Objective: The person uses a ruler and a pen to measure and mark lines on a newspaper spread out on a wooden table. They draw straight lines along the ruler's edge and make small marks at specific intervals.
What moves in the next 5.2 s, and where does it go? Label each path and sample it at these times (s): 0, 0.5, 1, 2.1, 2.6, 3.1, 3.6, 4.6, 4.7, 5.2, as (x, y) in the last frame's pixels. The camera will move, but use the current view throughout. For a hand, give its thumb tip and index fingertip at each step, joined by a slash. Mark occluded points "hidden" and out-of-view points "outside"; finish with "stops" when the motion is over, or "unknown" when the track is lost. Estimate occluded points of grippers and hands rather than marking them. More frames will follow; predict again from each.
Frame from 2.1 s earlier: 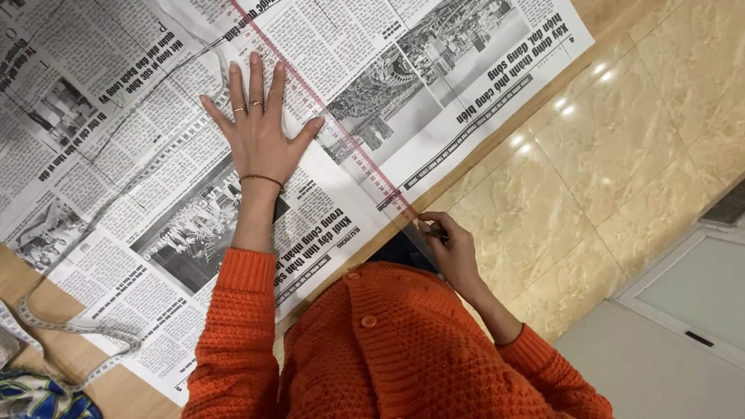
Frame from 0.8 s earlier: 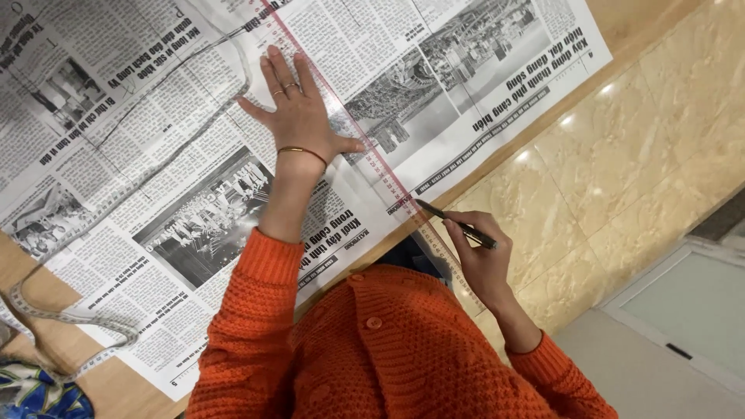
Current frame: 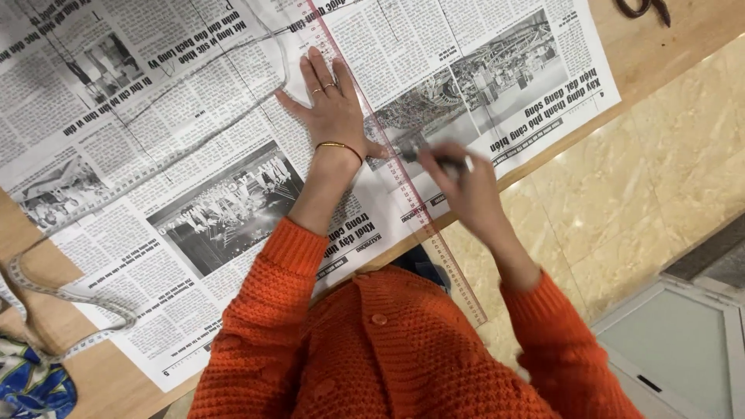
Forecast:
clear ruler with red markings: (382, 157) (390, 166) (411, 164) (304, 212) (265, 239) (264, 234) (267, 236) (272, 233) stops
black pen: (438, 158) (493, 242) (485, 248) (393, 331) (363, 326) stops
left hand: (386, 156)/(336, 59) (388, 157)/(337, 56) (316, 136)/(274, 89) (112, 159)/(66, 138) (233, 210)/(205, 162) (240, 211)/(207, 158) (241, 207)/(207, 161) (249, 208)/(215, 157) stops
right hand: (417, 155)/(413, 157) (475, 238)/(472, 231) (450, 258)/(471, 266) (363, 338)/(379, 343) (332, 336)/(346, 341) (329, 333)/(340, 332) (325, 337)/(338, 330) (332, 332)/(340, 313) stops

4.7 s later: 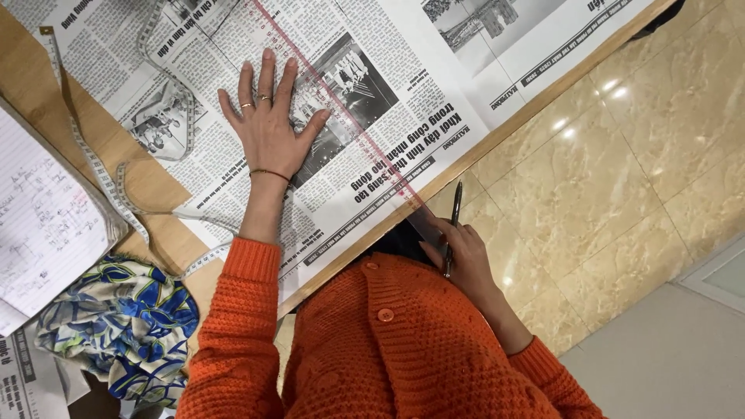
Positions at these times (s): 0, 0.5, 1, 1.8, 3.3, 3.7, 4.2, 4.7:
clear ruler with red markings: (354, 137) (355, 136) (359, 138) (359, 139) (356, 138) (359, 139) (370, 141) (493, 89)
black pen: (453, 228) (452, 228) (450, 230) (458, 231) (422, 188) (468, 205) (479, 226) (550, 136)
left hand: (329, 109)/(292, 58) (331, 112)/(292, 59) (333, 112)/(291, 58) (344, 118)/(292, 52) (364, 143)/(295, 57) (362, 141)/(295, 53) (332, 102)/(247, 59) (460, 42)/(484, 47)
right hand: (422, 243)/(429, 221) (422, 242)/(429, 219) (420, 243)/(426, 221) (437, 241)/(438, 216) (401, 181)/(404, 188) (445, 212)/(437, 202) (455, 234)/(469, 237) (515, 149)/(545, 144)

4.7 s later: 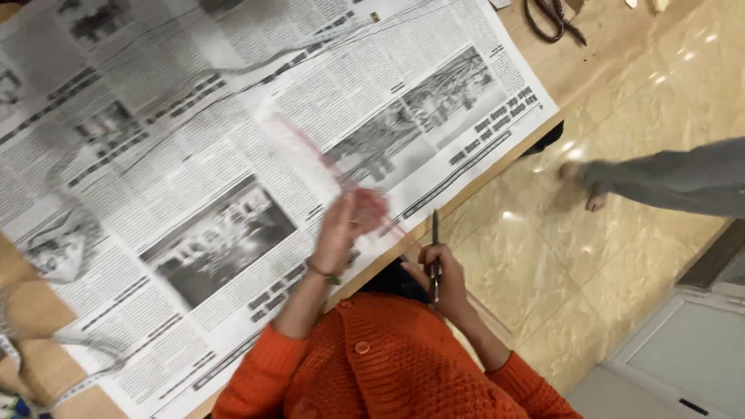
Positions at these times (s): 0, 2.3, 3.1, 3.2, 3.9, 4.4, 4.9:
clear ruler with red markings: (382, 219) (474, 141) (478, 180) (478, 178) stops
black pen: (435, 256) hidden (518, 205) (518, 202) (516, 187) stops
left hand: (345, 188)/(370, 189) (440, 111)/(418, 79) (438, 116)/(414, 82) (438, 115)/(413, 83) stops

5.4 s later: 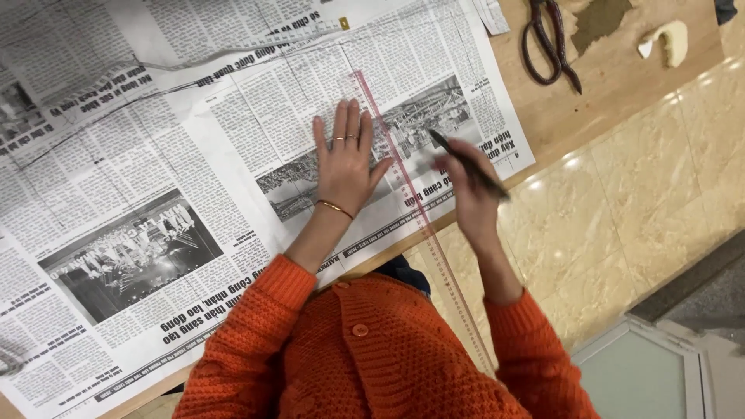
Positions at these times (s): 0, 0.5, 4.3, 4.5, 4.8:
clear ruler with red markings: (421, 227) (417, 215) (370, 246) (348, 258) (343, 268)
black pen: (468, 164) (375, 47) (409, 241) (383, 268) (378, 274)
left hand: (396, 157)/(370, 114) (392, 170)/(367, 115) (314, 208)/(293, 173) (318, 216)/(297, 173) (303, 218)/(286, 176)
right hand: (454, 157)/(447, 142) (356, 52)/(357, 60) (404, 250)/(405, 252) (371, 269)/(374, 271) (368, 275)/(369, 280)

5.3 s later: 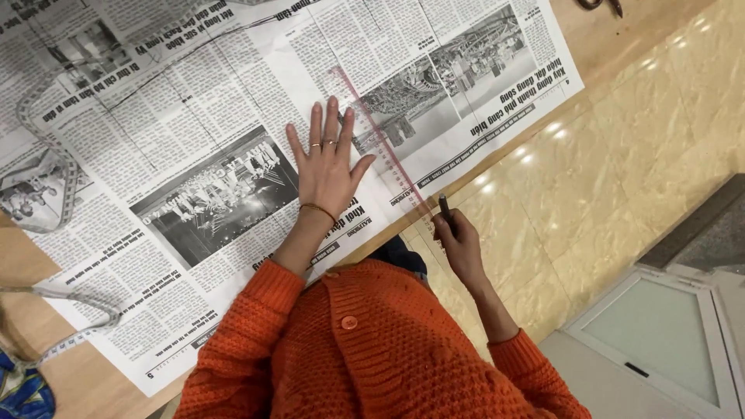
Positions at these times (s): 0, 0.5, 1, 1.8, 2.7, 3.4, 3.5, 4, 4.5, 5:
clear ruler with red markings: (421, 209) (420, 206) (418, 202) (411, 196) (416, 184) (400, 128) (351, 146) (344, 275) (326, 281) (328, 288)
black pen: (448, 216) (447, 213) (446, 206) (359, 28) hidden (503, 42) (427, 88) (349, 195) (358, 170) (358, 172)
left hand: (375, 152)/(353, 110) (377, 151)/(352, 107) (378, 148)/(353, 105) (373, 142)/(354, 107) (395, 150)/(350, 101) (363, 227)/(379, 190) (322, 273)/(340, 238) (363, 310)/(342, 301) (355, 314)/(333, 310) (360, 321)/(335, 317)
right hand: (438, 218)/(434, 221) (435, 213)/(433, 217) (438, 209)/(438, 213) (338, 39)/(341, 45) (440, 228)/(432, 225) (437, 27)/outside (357, 84)/(346, 58) (349, 203)/(340, 203) (348, 187)/(338, 193) (351, 183)/(339, 188)

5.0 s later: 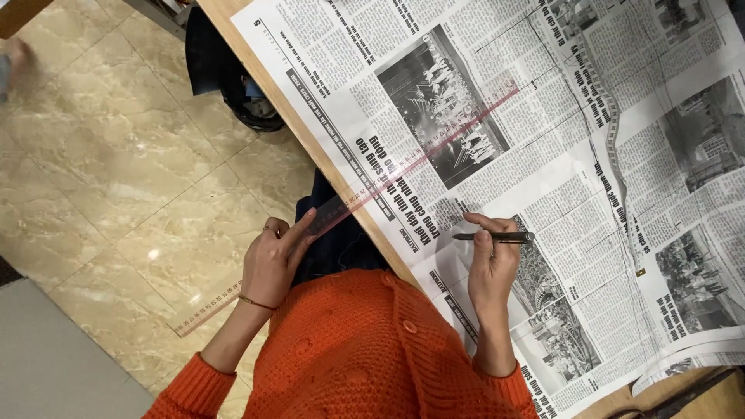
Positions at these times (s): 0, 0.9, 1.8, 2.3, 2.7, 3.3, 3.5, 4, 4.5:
clear ruler with red markings: (346, 204) (341, 209) (341, 208) (342, 209) (348, 205) (337, 212) (339, 209) (334, 212) (351, 224)
black pen: (494, 236) (479, 232) (477, 233) (478, 233) (478, 233) (554, 149) (573, 117) (559, 95) (534, 241)
left hand: (309, 239)/(314, 212) (309, 237)/(311, 211) (310, 238)/(312, 210) (309, 236)/(312, 210) (311, 237)/(315, 213) (311, 239)/(316, 212) (308, 238)/(312, 212) (308, 238)/(311, 211) (322, 258)/(315, 220)
right hand: (487, 230)/(468, 216) (468, 229)/(466, 217) (467, 231)/(465, 218) (469, 232)/(465, 219) (469, 229)/(466, 220) (554, 147)/(547, 138) (575, 110)/(567, 101) (556, 89)/(551, 86) (542, 242)/(531, 221)

